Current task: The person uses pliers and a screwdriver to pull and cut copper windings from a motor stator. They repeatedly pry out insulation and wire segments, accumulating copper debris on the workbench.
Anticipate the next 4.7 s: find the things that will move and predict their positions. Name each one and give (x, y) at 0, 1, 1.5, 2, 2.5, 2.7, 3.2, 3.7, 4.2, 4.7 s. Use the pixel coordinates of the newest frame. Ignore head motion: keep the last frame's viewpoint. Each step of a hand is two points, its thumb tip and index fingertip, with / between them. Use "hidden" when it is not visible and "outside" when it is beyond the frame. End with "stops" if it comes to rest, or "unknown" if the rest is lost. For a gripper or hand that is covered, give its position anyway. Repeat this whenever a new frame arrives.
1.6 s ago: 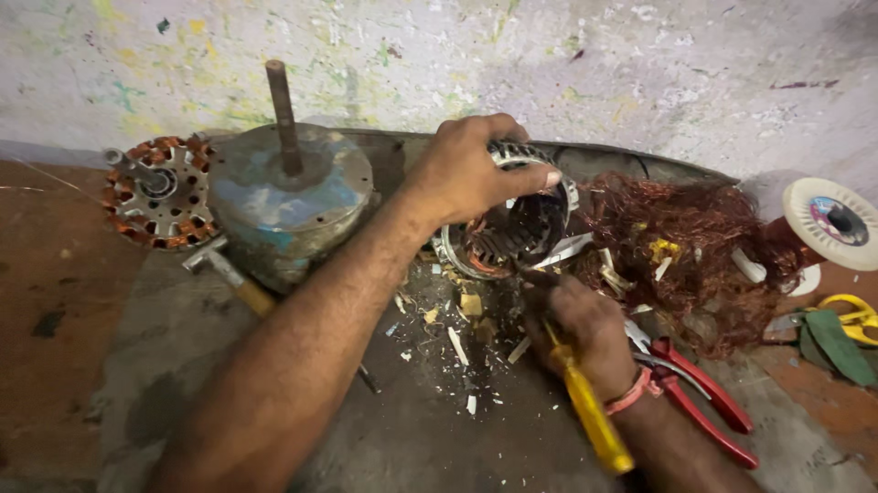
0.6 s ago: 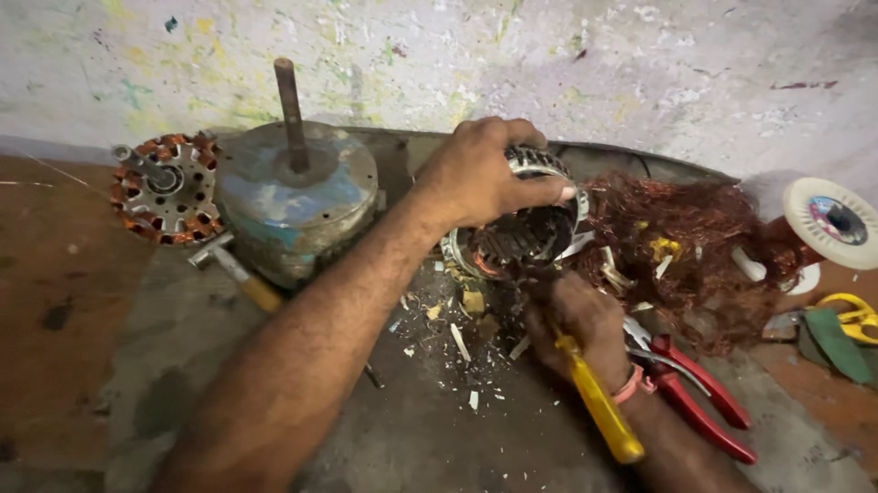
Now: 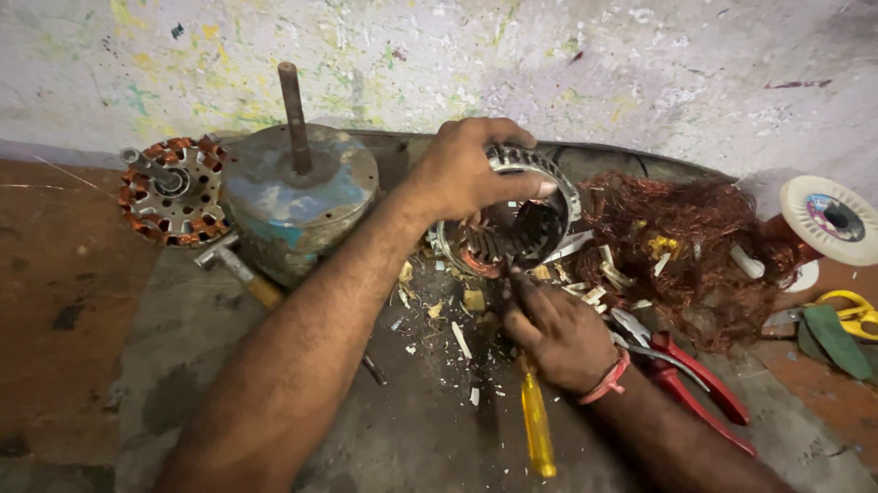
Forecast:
motor stator in finned metal housing: (508, 215) (495, 209) stops
yellow-handled screwdriver: (530, 383) (532, 375) (553, 365) (517, 360) (596, 355) (588, 356) (593, 341) (523, 377) (561, 357) (530, 372)
left hand: (547, 198)/(528, 150) (527, 177)/(509, 143) (523, 165)/(498, 136) (510, 155)/(497, 143) (519, 162)/(500, 144) (522, 161)/(502, 142) (518, 156)/(497, 138) (518, 168)/(502, 144) (513, 153)/(493, 143) (521, 160)/(504, 143)
right hand: (516, 340)/(511, 312) (516, 316)/(511, 305) (538, 283)/(514, 293) (504, 306)/(510, 299) (535, 299)/(543, 294) (528, 293)/(542, 288) (522, 271)/(520, 256) (504, 322)/(506, 314) (520, 279)/(518, 275) (510, 319)/(510, 305)

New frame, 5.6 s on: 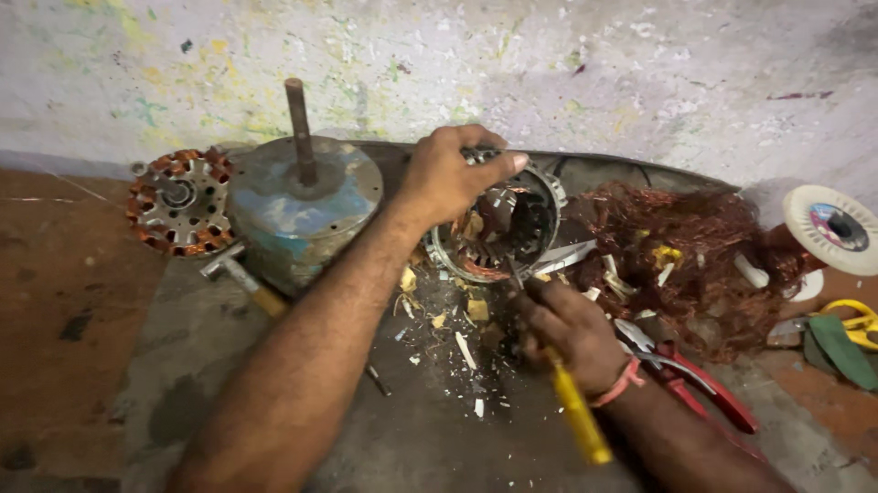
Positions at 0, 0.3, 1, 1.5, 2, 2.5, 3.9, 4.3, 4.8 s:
motor stator in finned metal housing: (495, 219) (495, 218) (496, 219) (538, 233) (541, 233) (539, 233) (525, 233) stops
yellow-handled screwdriver: (561, 375) (539, 382) (524, 388) (690, 304) (581, 314) stops
pliers with one blue handle: (650, 360) (650, 360) (650, 360) (645, 369) (640, 377) (668, 378) (606, 282) stops
left hand: (520, 167)/(501, 153) (522, 172)/(505, 157) (528, 174)/(509, 154) (582, 218)/(559, 166) (575, 219)/(555, 169) (572, 220)/(546, 165) (556, 193)/(522, 159) stops
right hand: (527, 332)/(515, 294) (514, 340)/(507, 297) (515, 336)/(507, 298) (623, 309)/(622, 342) (642, 396)/(658, 319) (643, 374)/(678, 349) (627, 328)/(617, 280) (625, 334)/(614, 279) (636, 333)/(617, 284)

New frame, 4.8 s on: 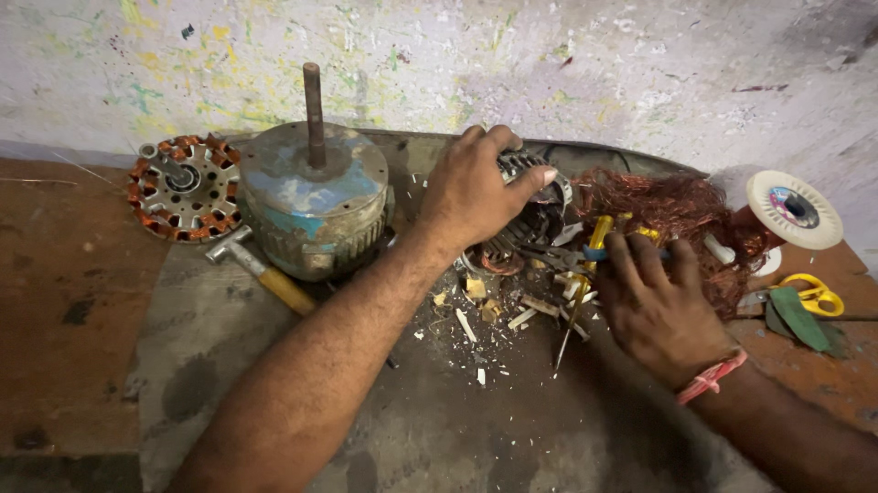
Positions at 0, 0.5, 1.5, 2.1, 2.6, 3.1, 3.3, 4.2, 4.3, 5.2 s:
motor stator in finned metal housing: (519, 215) (519, 213) (515, 213) (535, 214) (531, 216) (529, 215) (528, 217) (510, 224) (511, 224) (492, 207)
yellow-handled screwdriver: (586, 273) (586, 273) (586, 273) (586, 273) (586, 273) (586, 273) (586, 273) (586, 273) (609, 265) (648, 215)
pliers with one blue handle: (591, 259) (587, 269) (585, 264) (568, 296) (565, 270) (569, 300) (598, 303) (664, 324) (673, 327) (673, 327)
left hand: (548, 176)/(513, 143) (548, 174)/(514, 148) (545, 172)/(509, 144) (562, 187)/(528, 140) (566, 192)/(533, 152) (561, 198)/(533, 153) (561, 196)/(534, 147) (540, 217)/(516, 168) (540, 214)/(516, 166) (510, 162)/(478, 133)
right hand: (621, 306)/(602, 262) (609, 311)/(607, 275) (598, 306)/(603, 273) (568, 277)/(564, 303) (569, 316)/(583, 279) (579, 286)/(566, 308) (601, 338)/(611, 349) (590, 302)/(607, 284) (580, 290)/(603, 279) (573, 233)/(580, 220)

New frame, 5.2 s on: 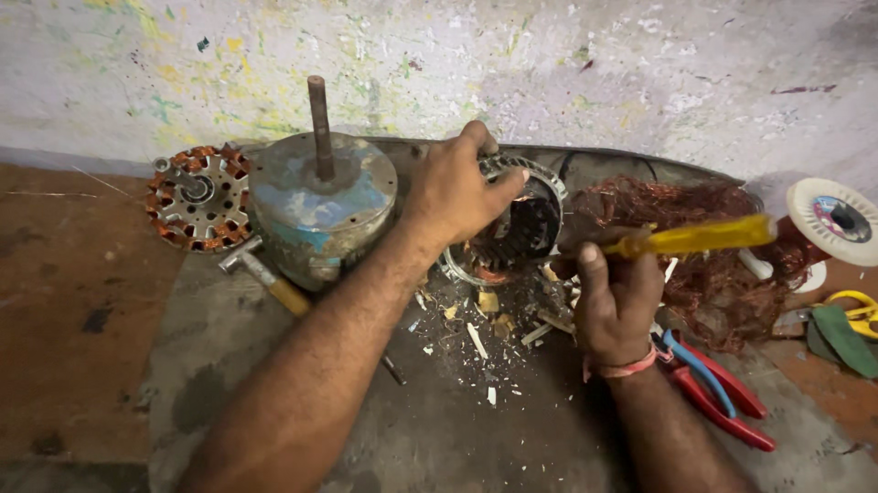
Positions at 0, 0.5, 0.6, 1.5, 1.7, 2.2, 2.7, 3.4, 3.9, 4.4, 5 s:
motor stator in finned metal housing: (505, 219) (504, 220) (505, 219) (505, 221) (504, 221) (504, 220) (508, 219) (525, 219) (514, 224) (514, 226) (522, 234)
yellow-handled screwdriver: (652, 244) (653, 249) (636, 269) (643, 258) (651, 246) (633, 260) (630, 274) (633, 314) (664, 254) (553, 332) (553, 332)
pliers with one blue handle: (680, 360) (680, 360) (680, 360) (680, 360) (680, 360) (680, 360) (680, 360) (680, 360) (680, 360) (654, 364) (675, 362)
left hand: (523, 173)/(492, 143) (522, 171)/(491, 144) (519, 174)/(490, 149) (519, 180)/(490, 155) (523, 176)/(492, 149) (515, 175)/(487, 153) (522, 177)/(492, 150) (538, 194)/(513, 159) (530, 186)/(504, 155) (534, 188)/(506, 155) (551, 214)/(525, 144)
right hand: (589, 248)/(596, 235) (559, 252)/(567, 254) (552, 258)/(560, 259) (552, 253)/(563, 265) (560, 252)/(566, 260) (577, 247)/(570, 259) (588, 251)/(565, 255) (561, 274)/(560, 297) (591, 261)/(592, 268) (637, 284)/(655, 281) (668, 357)/(709, 321)

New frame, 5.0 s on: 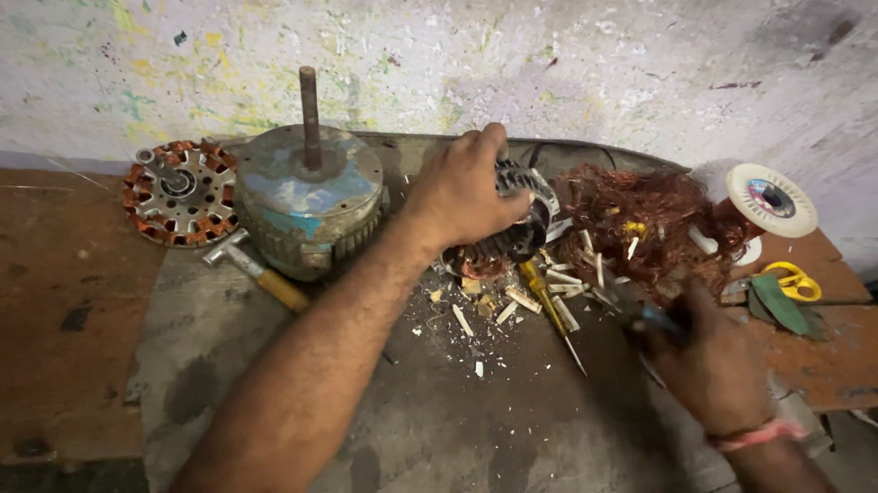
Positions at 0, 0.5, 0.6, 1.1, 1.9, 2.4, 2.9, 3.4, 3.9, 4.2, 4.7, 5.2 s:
pliers with one blue handle: (650, 320) (594, 334) (567, 340) (537, 310) (522, 285) (517, 276) (518, 281) (508, 275) (568, 315) (543, 320) (523, 315) (538, 331)
left hand: (529, 201)/(501, 135) (533, 216)/(511, 169) (529, 218)/(509, 172) (533, 219)/(511, 172) (532, 221)/(510, 173) (533, 221)/(512, 168) (534, 219)/(513, 170) (531, 221)/(510, 173) (532, 219)/(511, 172) (530, 219)/(510, 172) (532, 225)/(512, 168) (549, 217)/(519, 138)
right hand: (638, 326)/(671, 292) (597, 354)/(573, 346) (573, 360)/(552, 348) (551, 320)/(521, 323) (518, 315)/(520, 292) (516, 280)/(499, 297) (509, 304)/(505, 293) (508, 301)/(495, 275) (574, 345)/(558, 328) (565, 358)/(556, 323) (543, 355)/(533, 312) (528, 351)/(521, 347)

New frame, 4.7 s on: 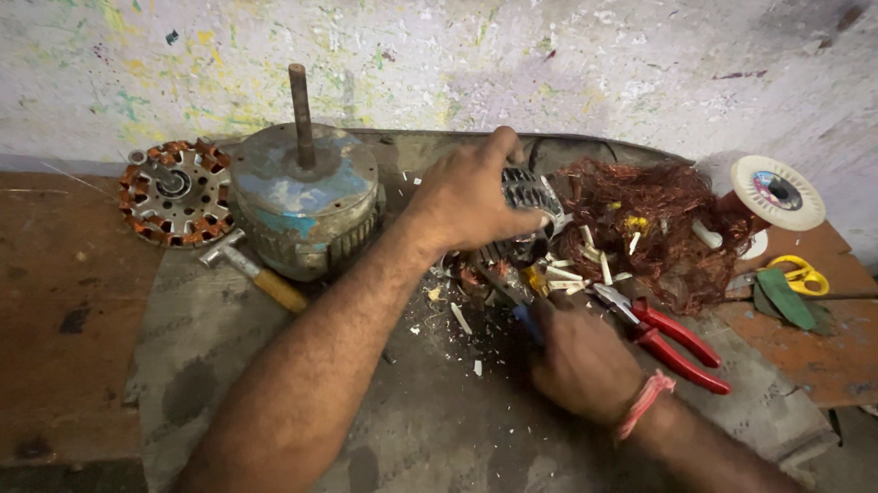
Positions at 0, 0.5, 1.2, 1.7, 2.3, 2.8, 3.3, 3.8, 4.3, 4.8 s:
motor stator in finned metal housing: (509, 220) (515, 220) (499, 215) (493, 214) stops
yellow-handled screwdriver: (536, 281) (536, 281) (536, 281) (548, 283) (633, 218) (582, 235) (619, 247) (613, 261) stops
pliers with one blue handle: (524, 315) (539, 332) (637, 308) (628, 318) (628, 318) hidden hidden hidden hidden hidden
left hand: (534, 223)/(514, 165) (552, 215)/(521, 135) (534, 202)/(506, 152) (525, 185)/(495, 146) stops
right hand: (546, 355)/(536, 312) (530, 351)/(524, 347) (625, 327)/(645, 308) (544, 297)/(554, 278) (637, 247)/(626, 216) (564, 255)/(566, 239) (553, 259)/(563, 249) (559, 269)/(570, 261) (556, 273)/(569, 268) (558, 266)/(572, 262)

